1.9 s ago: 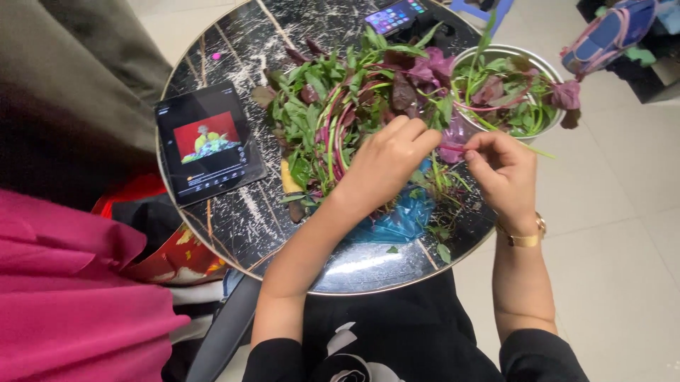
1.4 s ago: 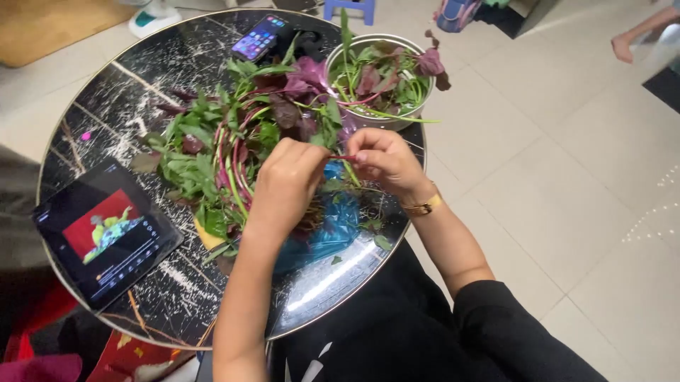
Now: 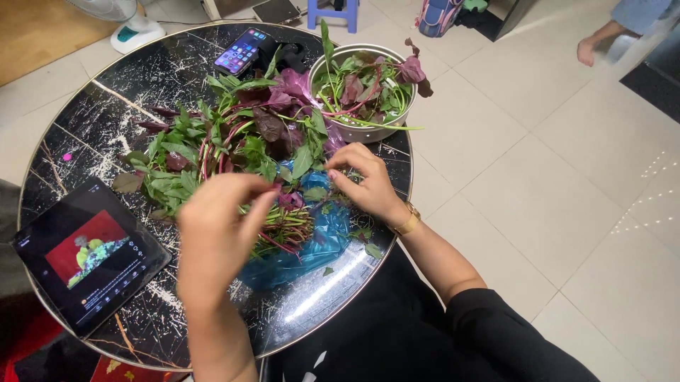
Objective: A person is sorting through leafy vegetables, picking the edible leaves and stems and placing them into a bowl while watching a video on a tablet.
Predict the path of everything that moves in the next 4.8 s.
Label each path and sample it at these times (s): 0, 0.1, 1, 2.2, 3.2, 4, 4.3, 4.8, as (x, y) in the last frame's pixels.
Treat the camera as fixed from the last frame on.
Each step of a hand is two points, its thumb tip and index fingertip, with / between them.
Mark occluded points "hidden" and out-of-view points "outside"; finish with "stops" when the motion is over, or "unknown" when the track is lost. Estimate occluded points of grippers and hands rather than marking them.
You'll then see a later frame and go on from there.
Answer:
short red amaranth stalk with dark leaves: (271, 189) (302, 187) (326, 187) (326, 186) (68, 193) (289, 190) (298, 189) (301, 176)
left hand: (271, 192)/(269, 190) (299, 194)/(300, 192) (314, 187)/(310, 198) (306, 186)/(310, 192) (62, 196)/(34, 216) (280, 187)/(279, 188) (290, 180)/(294, 181) (308, 158)/(313, 159)
right hand: (329, 172)/(327, 170) (330, 177)/(321, 167) (341, 188)/(339, 184) (347, 179)/(343, 183) (353, 181)/(357, 182) (351, 186)/(352, 189) (334, 226)/(320, 195) (342, 205)/(342, 208)

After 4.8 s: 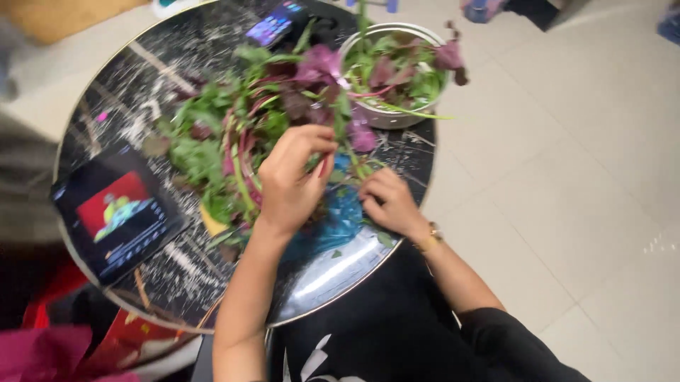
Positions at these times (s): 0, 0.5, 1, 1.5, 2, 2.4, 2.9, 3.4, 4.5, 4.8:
short red amaranth stalk with dark leaves: (322, 163) (410, 72) (405, 79) (405, 79) hidden hidden hidden hidden hidden hidden
long green leafy stalk: hidden hidden hidden hidden hidden hidden hidden (272, 84) (247, 94) (255, 101)
long red amaranth stalk with purple leaves: hidden hidden hidden hidden hidden hidden hidden (153, 147) (225, 123) (204, 148)
left hand: (331, 146)/(336, 147) (411, 79)/(422, 76) (375, 130)/(383, 98) (277, 180)/(268, 150) (221, 198)/(202, 171) (157, 222)/(130, 195) (162, 212)/(143, 183) (208, 168)/(212, 148) (273, 123)/(281, 119) (272, 128)/(284, 124)
right hand: (361, 196)/(361, 199) (363, 196)/(365, 195) (362, 197)/(363, 180) (367, 186)/(364, 150) (357, 207)/(370, 176) (269, 222)/(273, 208) (246, 197)/(264, 193) (300, 146)/(303, 141) (333, 155)/(332, 153) (313, 173)/(310, 171)

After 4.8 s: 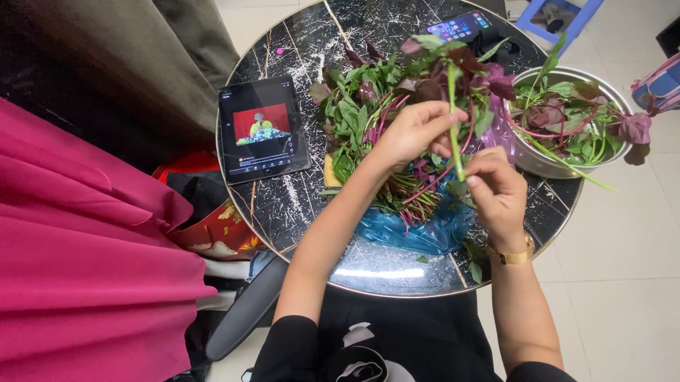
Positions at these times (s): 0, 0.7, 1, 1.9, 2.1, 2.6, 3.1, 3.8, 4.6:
long green leafy stalk: (453, 85) (438, 84) (383, 59) (436, 56) (437, 62) (439, 64) (485, 78) (440, 62) (518, 54)
left hand: (452, 115)/(461, 116) (395, 117)/(416, 111) (321, 130)/(348, 111) (454, 113)/(454, 104) (461, 116)/(456, 109) (464, 117)/(459, 108) (480, 155)/(482, 150) (356, 132)/(373, 120) (466, 178)/(485, 158)
right hand: (468, 172)/(464, 168) (468, 145)/(464, 144) (465, 154)/(465, 155) (453, 179)/(455, 172) (451, 182)/(455, 179) (469, 181)/(463, 180) (492, 169)/(485, 174) (562, 157)/(554, 163) (545, 184)/(524, 167)

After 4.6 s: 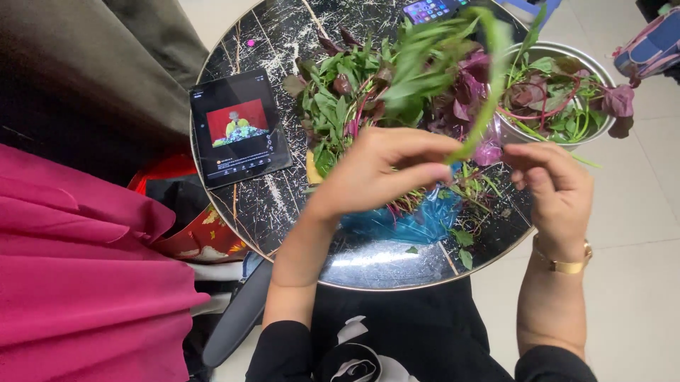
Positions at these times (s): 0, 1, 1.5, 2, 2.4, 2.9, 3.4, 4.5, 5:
long green leafy stalk: (493, 37) (518, 75) (510, 72) stops
left hand: (448, 172)/(466, 149) (404, 111)/(408, 81) (357, 99)/(354, 62) (343, 98)/(338, 62) (329, 90)/(325, 57) (395, 114)/(393, 85) (467, 162)/(467, 143) (431, 176)/(444, 189) (414, 163)/(432, 172)
right hand: (530, 170)/(509, 152) (527, 124)/(543, 145) (418, 126)/(418, 118) (450, 78)/(446, 77) (523, 109)/(536, 93) (467, 126)/(477, 126) (446, 195)/(448, 186) (539, 113)/(517, 100) (527, 124)/(523, 118)

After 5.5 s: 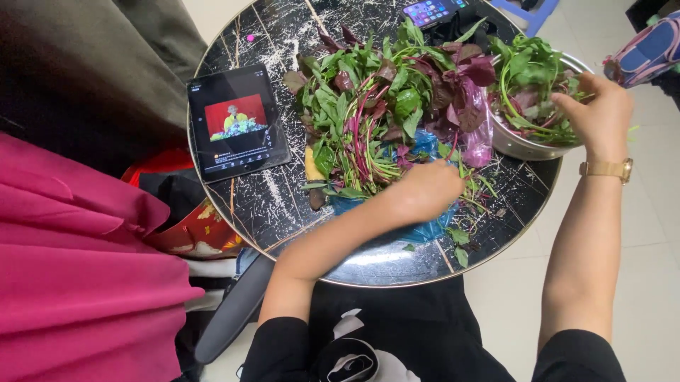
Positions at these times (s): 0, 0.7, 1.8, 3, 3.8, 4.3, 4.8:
long red amaranth stalk with purple leaves: (462, 87) (462, 87) (495, 49) (413, 42) (482, 65) (466, 82) (342, 16)
left hand: (431, 190)/(451, 189) (406, 180)/(401, 159) (469, 146)/(472, 139) (447, 117)/(447, 92) (456, 140)/(471, 110) (447, 139)/(466, 115) (313, 107)/(328, 72)
right hand: (550, 95)/(578, 84) (463, 150)/(462, 149) (482, 103)/(501, 78) (471, 150)/(468, 148) (476, 146)/(471, 144) (595, 44)/(592, 41) (536, 110)/(533, 107)

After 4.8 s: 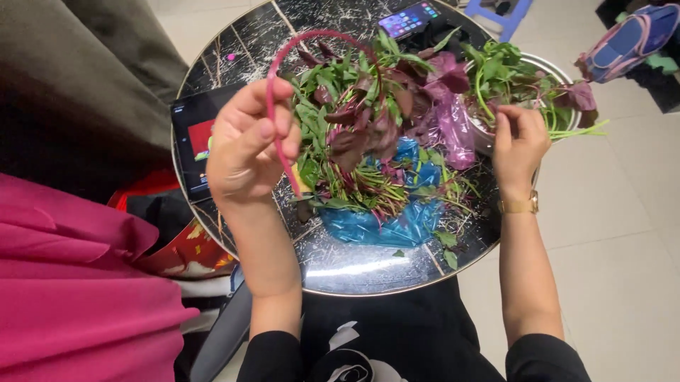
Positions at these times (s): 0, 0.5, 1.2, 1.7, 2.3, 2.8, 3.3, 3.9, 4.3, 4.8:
long red amaranth stalk with purple leaves: (303, 37) (109, 35) (376, 71) (378, 82) (399, 95) (426, 119) (200, 28) (349, 93) (520, 88) (514, 108)
left hand: (277, 126)/(290, 92) (172, 151)/(168, 104) (421, 120)/(414, 99) (426, 123)/(419, 110) (439, 168)/(447, 151) (397, 172)/(422, 158) (195, 162)/(194, 121) (361, 163)/(381, 141) (452, 179)/(463, 149) (353, 131)/(330, 138)
right hand: (502, 114)/(500, 111) (460, 159)/(465, 152) (427, 176)/(430, 169) (439, 170)/(434, 169) (458, 143)/(454, 144) (540, 74)/(536, 79) (547, 117)/(545, 117) (453, 168)/(462, 149) (528, 71)/(508, 74) (505, 125)/(511, 126)

